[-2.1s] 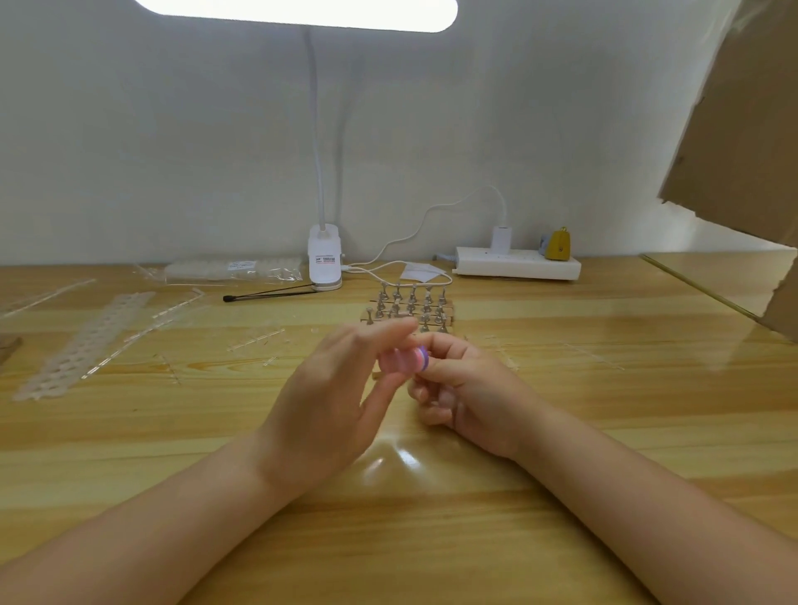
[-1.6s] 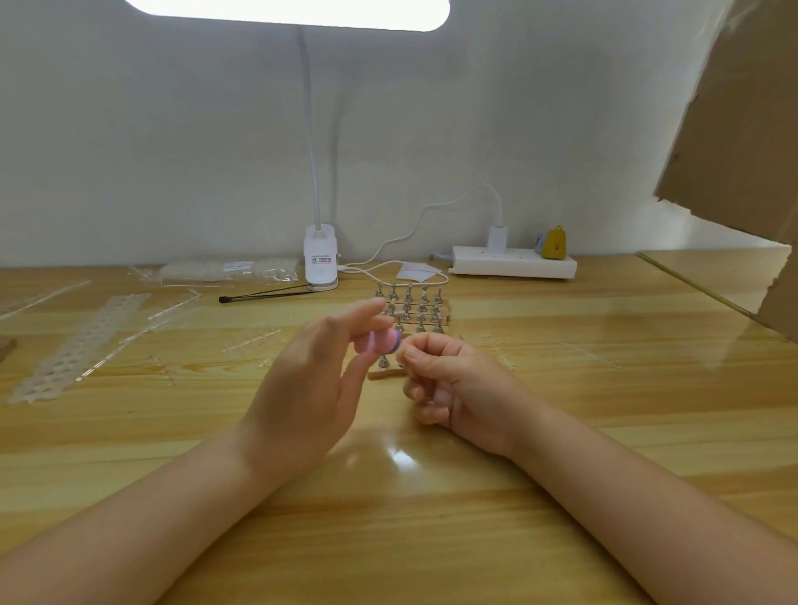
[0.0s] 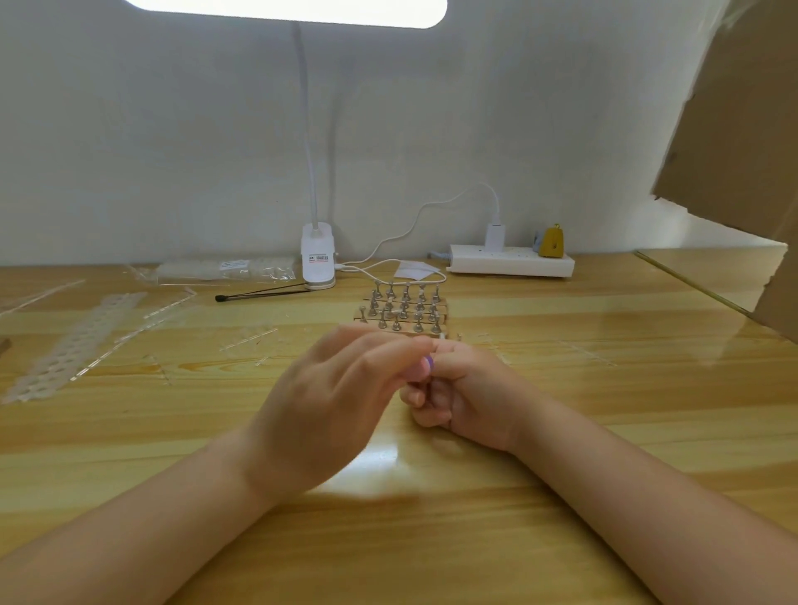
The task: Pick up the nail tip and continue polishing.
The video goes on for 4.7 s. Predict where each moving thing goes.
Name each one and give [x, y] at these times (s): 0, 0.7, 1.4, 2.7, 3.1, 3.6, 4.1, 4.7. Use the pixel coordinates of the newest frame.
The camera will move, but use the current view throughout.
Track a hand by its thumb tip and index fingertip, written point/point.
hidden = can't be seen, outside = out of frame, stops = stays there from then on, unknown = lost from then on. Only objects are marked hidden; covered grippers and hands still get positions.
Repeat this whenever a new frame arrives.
pink and purple nail buffer: [419, 368] [391, 348] [376, 352] [380, 335] [394, 342] [383, 339] [390, 352] [408, 368]
left hand: [409, 362]/[419, 327] [390, 359]/[397, 312] [383, 351]/[383, 302] [389, 342]/[377, 294] [399, 347]/[387, 297] [390, 344]/[372, 294] [380, 354]/[392, 315] [399, 364]/[410, 339]
right hand: [393, 368]/[400, 368] [401, 354]/[399, 355] [403, 345]/[406, 345] [402, 347]/[400, 355] [404, 348]/[399, 357] [403, 341]/[399, 353] [395, 350]/[397, 360] [393, 367]/[397, 367]

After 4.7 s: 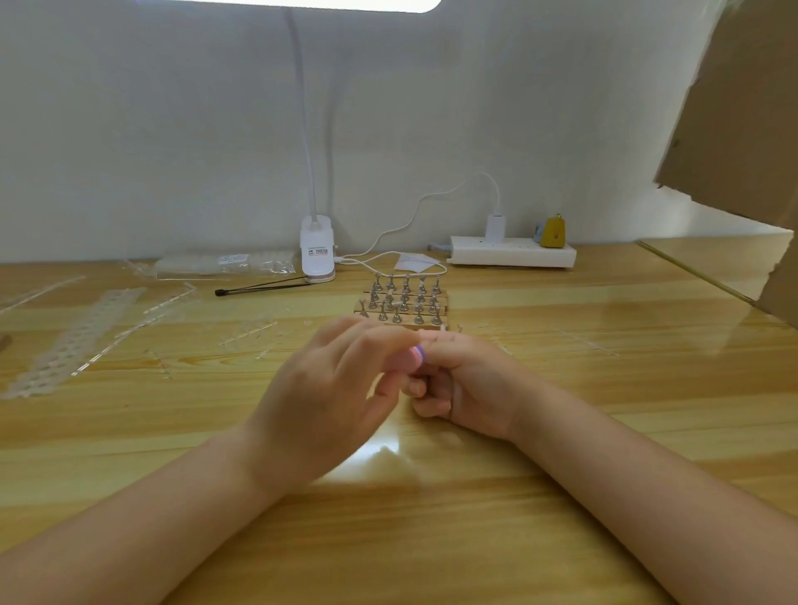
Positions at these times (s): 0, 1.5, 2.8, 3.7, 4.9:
pink and purple nail buffer: [408, 359] [419, 362] [382, 336] [386, 338] [379, 379]
left hand: [399, 355]/[410, 330] [400, 357]/[419, 332] [373, 340]/[394, 305] [381, 342]/[394, 310] [405, 360]/[385, 297]
right hand: [393, 359]/[398, 359] [393, 364]/[411, 364] [395, 336]/[409, 349] [396, 340]/[409, 356] [398, 327]/[401, 359]

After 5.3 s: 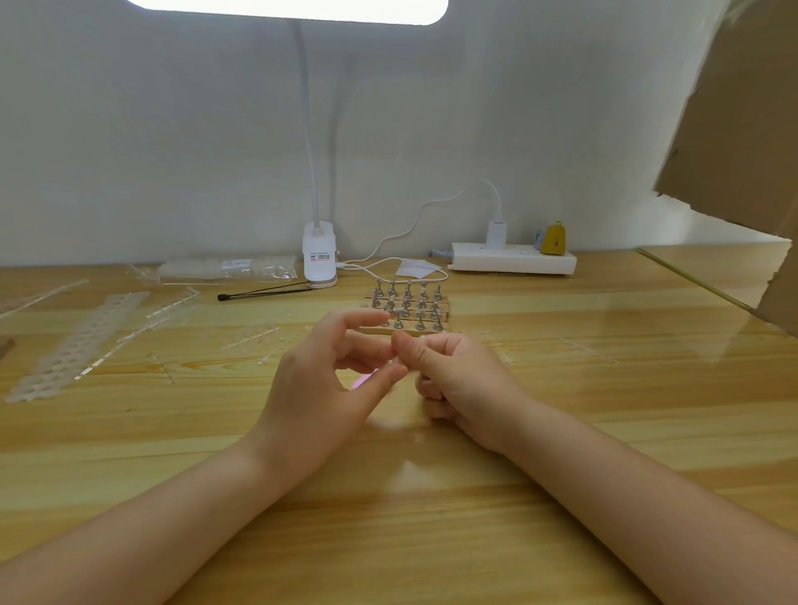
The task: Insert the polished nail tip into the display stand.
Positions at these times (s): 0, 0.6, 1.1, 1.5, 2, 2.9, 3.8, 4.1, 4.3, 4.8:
clear nail tip: [395, 357] [381, 355] [385, 359] [382, 355] [387, 346] [390, 350] [391, 359] [390, 349] [430, 317] [440, 342]
metal nail tip holder peg: hidden [444, 347] [445, 343] [443, 332] [399, 352] [396, 354] [397, 357] [397, 357] [434, 327] [443, 352]
left hand: [407, 370]/[390, 313] [386, 365]/[374, 319] [392, 370]/[377, 324] [391, 365]/[373, 318] [397, 358]/[375, 317] [402, 364]/[378, 317] [408, 372]/[385, 309] [401, 361]/[377, 291] [400, 364]/[380, 287] [384, 365]/[382, 310]
right hand: [392, 332]/[389, 363] [438, 339]/[450, 351] [437, 336]/[439, 346] [442, 333]/[443, 340] [400, 359]/[393, 350] [399, 359]/[387, 358] [394, 361]/[390, 369] [406, 365]/[393, 359] [433, 337]/[427, 330] [443, 351]/[435, 347]

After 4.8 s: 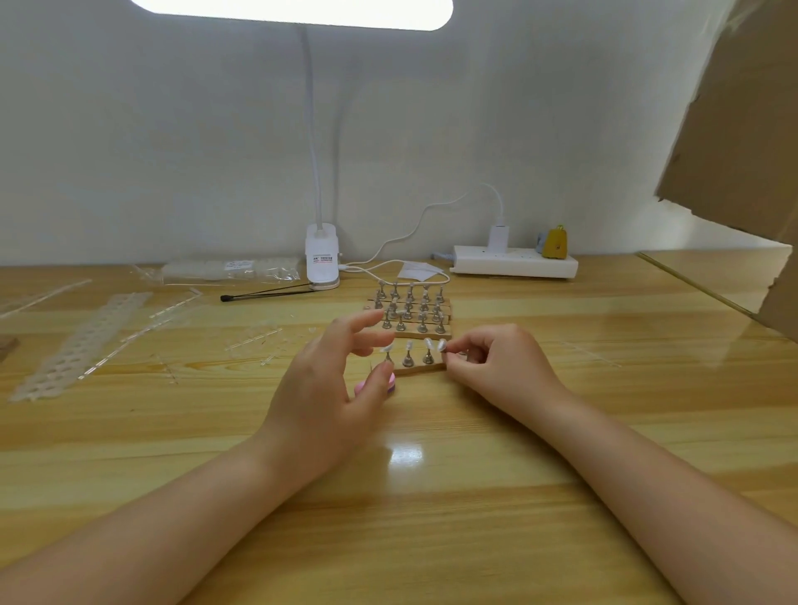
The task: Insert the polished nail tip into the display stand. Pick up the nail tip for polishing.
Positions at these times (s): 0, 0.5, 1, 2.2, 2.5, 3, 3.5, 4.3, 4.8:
clear plastic nail tip strip: hidden hidden [489, 346] [426, 353] [412, 361] [483, 301] [501, 346] stops
left hand: [387, 367]/[386, 312] [387, 369]/[386, 320] [387, 368]/[388, 323] [401, 361]/[393, 323] [387, 352]/[388, 324] [385, 350]/[384, 317] [381, 362]/[378, 323] [391, 355]/[383, 300] [395, 373]/[379, 309]
right hand: [445, 353]/[437, 350] [484, 326]/[498, 347] [501, 347]/[499, 353] [430, 351]/[430, 355] [422, 356]/[426, 359] [494, 303]/[496, 309] [493, 315]/[497, 316] [393, 355]/[388, 358] [397, 358]/[400, 361]

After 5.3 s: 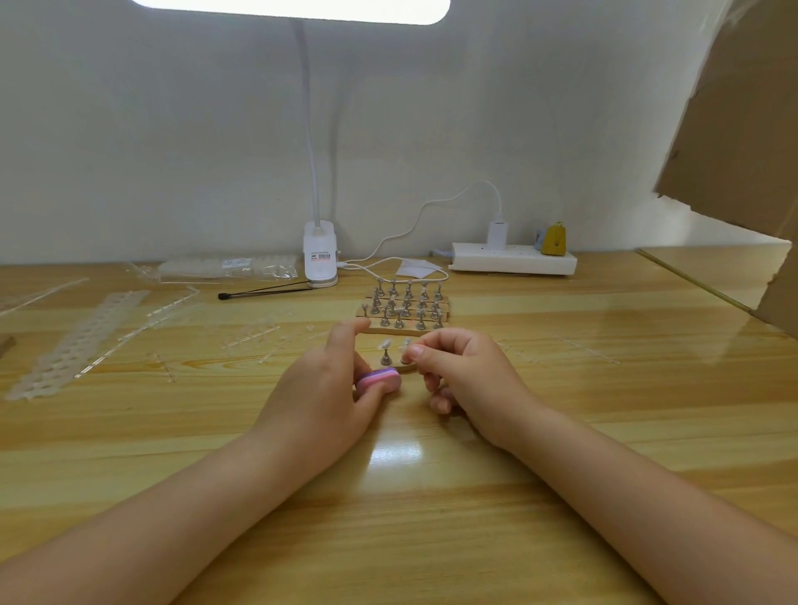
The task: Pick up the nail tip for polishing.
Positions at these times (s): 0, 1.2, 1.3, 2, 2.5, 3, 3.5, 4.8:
pink and purple nail buffer: [378, 380] [381, 351] [385, 357] [388, 348] [395, 344] [371, 338] [392, 350] [374, 349]
left hand: [403, 376]/[374, 311] [392, 356]/[382, 299] [394, 362]/[393, 302] [396, 351]/[394, 308] [393, 348]/[403, 312] [386, 344]/[384, 298] [399, 353]/[400, 311] [386, 348]/[379, 288]
right hand: [405, 351]/[402, 359] [394, 354]/[396, 364] [386, 355]/[389, 366] [398, 346]/[399, 352] [392, 347]/[395, 359] [402, 351]/[403, 358] stops

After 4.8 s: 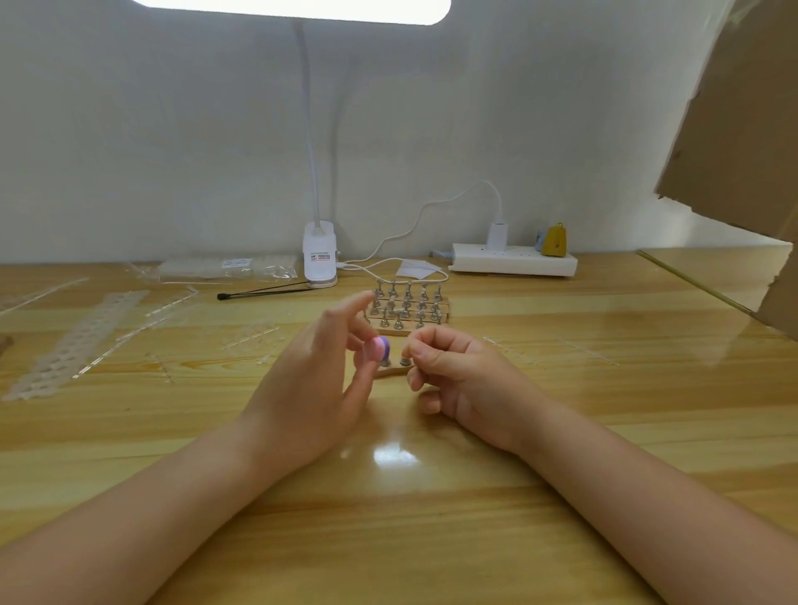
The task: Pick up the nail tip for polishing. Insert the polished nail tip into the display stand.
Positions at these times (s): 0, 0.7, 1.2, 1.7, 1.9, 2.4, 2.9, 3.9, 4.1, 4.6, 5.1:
pink and purple nail buffer: [373, 351] [394, 341] [378, 341] [382, 379] [388, 383] stops
clear nail tip: [407, 346] [404, 346] [403, 346] [413, 339] [402, 358] [391, 363] [388, 362] [389, 352] [388, 354] [388, 352] [385, 347]
metal nail tip holder peg: hidden hidden hidden hidden hidden hidden [462, 345] [398, 352] [396, 357] stops
left hand: [385, 350]/[378, 289] [397, 350]/[399, 303] [388, 341]/[386, 297] [400, 382]/[394, 316] [404, 370]/[390, 303] [398, 374]/[377, 302] [393, 373]/[375, 314] [397, 363]/[372, 313] [395, 363]/[371, 314] [399, 361]/[373, 315] [392, 355]/[366, 311]
right hand: [407, 351]/[408, 353] [400, 351]/[403, 354] [401, 352]/[402, 354] [409, 350]/[407, 356] [401, 364]/[404, 377] [437, 313]/[445, 336] [454, 342]/[457, 339] [403, 358]/[393, 346] [401, 361]/[387, 347] [398, 360]/[388, 351] [400, 362]/[395, 353]

